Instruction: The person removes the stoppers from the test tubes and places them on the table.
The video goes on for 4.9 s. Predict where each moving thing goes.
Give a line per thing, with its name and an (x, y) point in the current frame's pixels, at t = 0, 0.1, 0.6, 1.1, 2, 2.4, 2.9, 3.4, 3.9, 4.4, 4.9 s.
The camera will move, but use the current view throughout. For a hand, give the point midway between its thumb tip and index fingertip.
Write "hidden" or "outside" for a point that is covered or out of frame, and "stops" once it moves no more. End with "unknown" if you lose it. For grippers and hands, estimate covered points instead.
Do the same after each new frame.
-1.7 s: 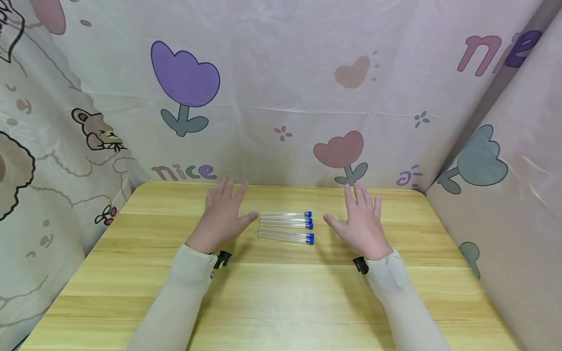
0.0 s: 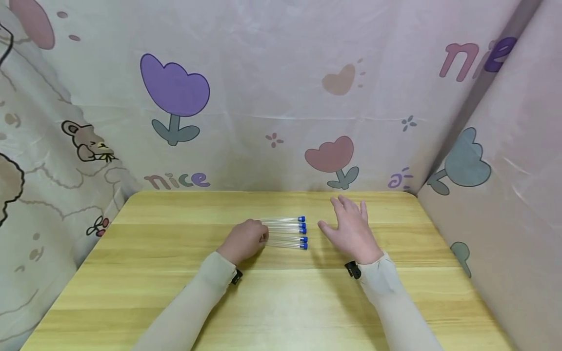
clear test tube: (278, 244) (279, 243) (287, 229) (275, 209) (280, 212) (279, 210) (278, 209) (278, 210) (277, 214) stops
blue stopper: (304, 246) (305, 247) (315, 225) (306, 206) (314, 213) (316, 210) (315, 211) (313, 212) (312, 216) (307, 224) (308, 216)
left hand: (259, 243) (259, 245) (261, 235) (246, 217) (245, 215) (241, 212) (243, 212) (241, 212) (240, 218) (237, 219) (236, 219)
right hand: (321, 212) (321, 213) (318, 214) (307, 212) (310, 217) (311, 215) (310, 215) (308, 217) (308, 221) (302, 230) (303, 221)

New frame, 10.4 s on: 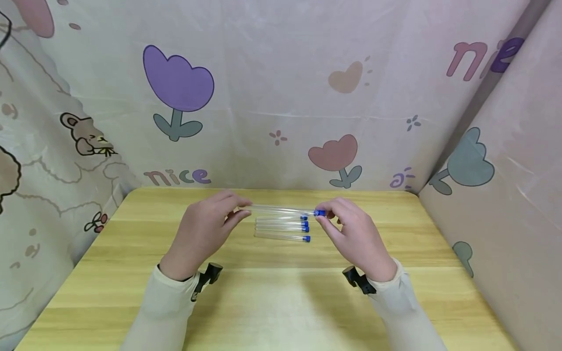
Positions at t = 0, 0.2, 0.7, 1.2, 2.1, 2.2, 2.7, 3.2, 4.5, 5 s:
clear test tube: (283, 210) (284, 209) (284, 210) (287, 210) (289, 209) (289, 209) (289, 209) (290, 216) (283, 243) (283, 246)
blue stopper: (321, 213) (321, 212) (321, 212) (323, 211) (326, 210) (326, 210) (327, 209) (333, 204) (323, 216) (319, 212)
left hand: (243, 213) (244, 213) (245, 213) (247, 214) (250, 215) (250, 215) (249, 214) (253, 220) (255, 245) (250, 224)
right hand: (312, 219) (313, 218) (312, 218) (315, 217) (317, 216) (317, 215) (317, 215) (324, 209) (313, 221) (310, 213)

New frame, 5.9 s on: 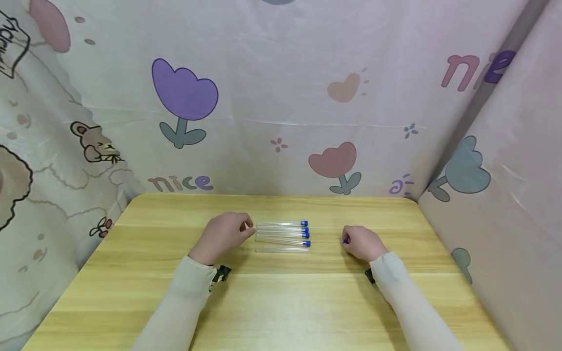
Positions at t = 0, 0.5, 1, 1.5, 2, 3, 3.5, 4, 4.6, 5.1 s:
clear test tube: (282, 241) (282, 241) (282, 241) (282, 241) (282, 241) (287, 239) (291, 230) (292, 222) (289, 217) (284, 218)
blue stopper: (307, 244) (307, 244) (307, 244) (307, 244) (307, 244) (311, 239) (314, 230) (325, 218) (322, 218) (319, 218)
left hand: (246, 232) (244, 227) (247, 223) (253, 233) (260, 240) (263, 244) (263, 236) (254, 231) (253, 223) (247, 225)
right hand: (341, 245) (337, 224) (315, 231) (313, 240) (315, 241) (321, 239) (320, 227) (315, 219) (314, 223) (311, 223)

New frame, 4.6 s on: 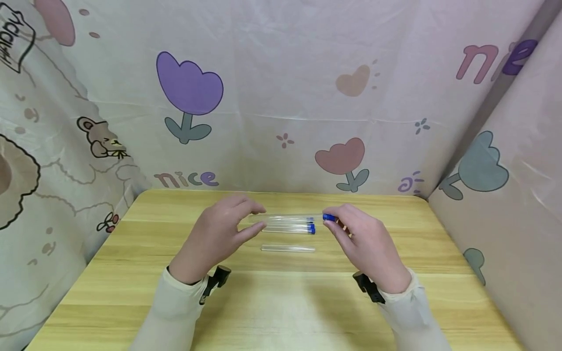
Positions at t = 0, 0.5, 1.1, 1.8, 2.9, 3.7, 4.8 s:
clear test tube: (294, 216) (290, 217) (290, 215) (289, 215) (283, 219) (288, 217) (284, 222)
blue stopper: (329, 217) (326, 217) (327, 214) (325, 216) (317, 226) (321, 219) (315, 227)
right hand: (321, 222) (317, 222) (320, 219) (319, 221) (310, 231) (315, 225) (309, 233)

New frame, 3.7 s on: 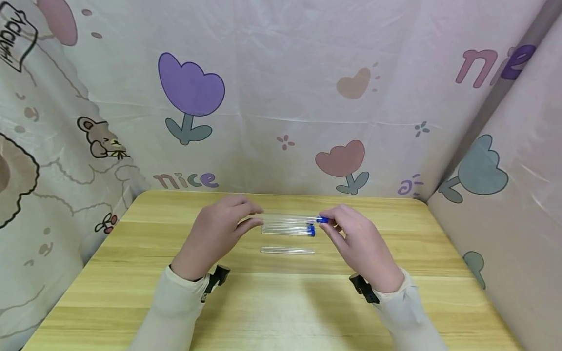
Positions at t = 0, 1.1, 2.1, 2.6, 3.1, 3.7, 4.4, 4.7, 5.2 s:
clear test tube: (290, 217) (286, 223) (288, 219) (289, 221) (289, 230) (287, 229) (292, 218) stops
blue stopper: (323, 220) (318, 228) (322, 222) (323, 219) (319, 238) (318, 238) (328, 222) (326, 223) (324, 217)
right hand: (316, 226) (310, 234) (314, 230) (315, 226) (314, 246) (313, 245) (325, 228) (321, 229) (316, 225)

